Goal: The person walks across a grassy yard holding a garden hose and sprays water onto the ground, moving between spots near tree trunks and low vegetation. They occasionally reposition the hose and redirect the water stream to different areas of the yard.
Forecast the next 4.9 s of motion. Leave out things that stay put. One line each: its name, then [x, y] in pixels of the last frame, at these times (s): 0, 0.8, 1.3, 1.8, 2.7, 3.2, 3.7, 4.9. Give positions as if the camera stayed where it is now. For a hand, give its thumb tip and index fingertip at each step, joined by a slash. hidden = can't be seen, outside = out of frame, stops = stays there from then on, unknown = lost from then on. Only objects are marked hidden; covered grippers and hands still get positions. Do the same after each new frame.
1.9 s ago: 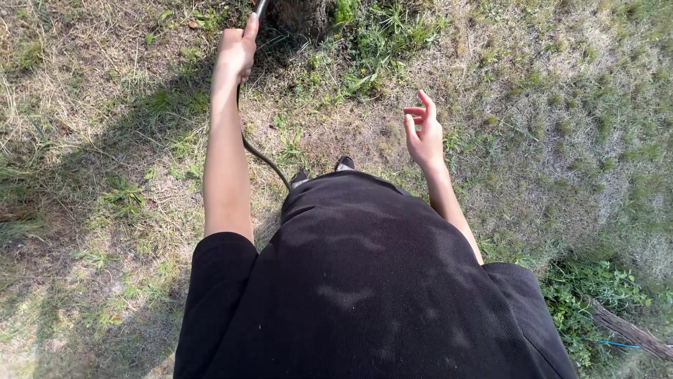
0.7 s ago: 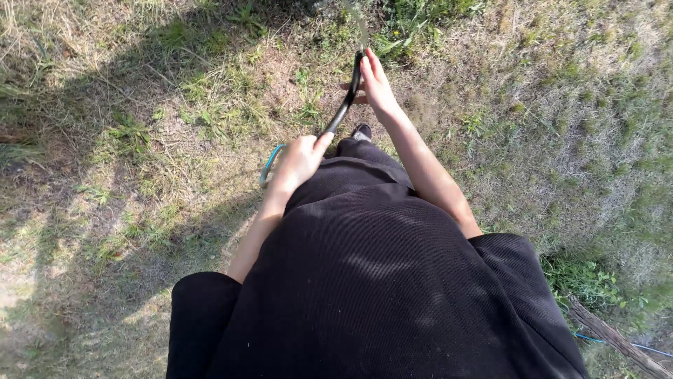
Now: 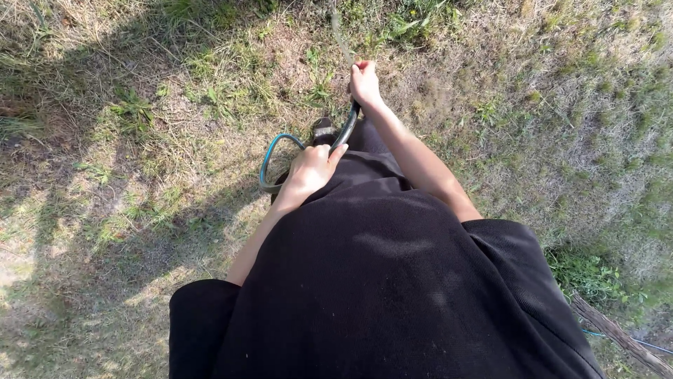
blue and black garden hose: [346, 130] [352, 131] [352, 129] [356, 135] [387, 183] [390, 238] [395, 268] [427, 230]
left hand: [344, 146]/[328, 165] [347, 150]/[329, 166] [346, 152]/[329, 168] [352, 154]/[331, 174] [391, 197]/[366, 197] [391, 258]/[370, 252] [392, 290]/[372, 282] [423, 251]/[402, 243]
right hand: [355, 64]/[358, 65] [365, 62]/[367, 63] [355, 50]/[358, 53] [363, 79]/[364, 80] [421, 144]/[417, 148] [424, 195]/[422, 196] [437, 228]/[437, 227] [484, 176]/[470, 187]

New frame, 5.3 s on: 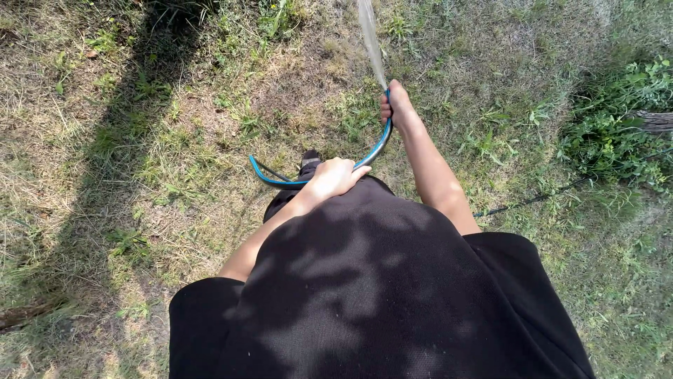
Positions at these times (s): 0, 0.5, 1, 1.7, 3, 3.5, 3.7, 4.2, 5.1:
blue and black garden hose: [374, 152] [370, 154] [373, 174] [373, 245] [385, 280] [407, 248] [412, 233] [409, 223] [411, 221]
left hand: [369, 168]/[351, 174] [365, 168]/[346, 174] [367, 186]/[348, 186] [364, 258]/[343, 247] [377, 296]/[357, 282] [401, 259]/[379, 245] [403, 243]/[382, 230] [401, 233]/[378, 222] [402, 230]/[381, 220]
right hand: [393, 80]/[389, 96] [390, 92]/[386, 104] [399, 121]/[393, 134] [413, 207]/[403, 214] [433, 246]/[421, 252] [454, 214]/[443, 221] [459, 201]/[447, 208] [458, 188]/[447, 194] [466, 185]/[453, 192]

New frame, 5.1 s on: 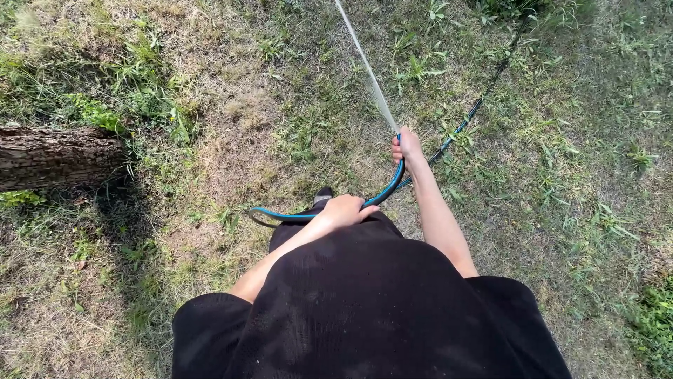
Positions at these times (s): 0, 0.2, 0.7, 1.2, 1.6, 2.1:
right hand: [403, 127]/[398, 141] [400, 126]/[396, 140] [386, 124]/[386, 136] [378, 124]/[380, 137] [421, 136]/[410, 147] [427, 149]/[415, 159]

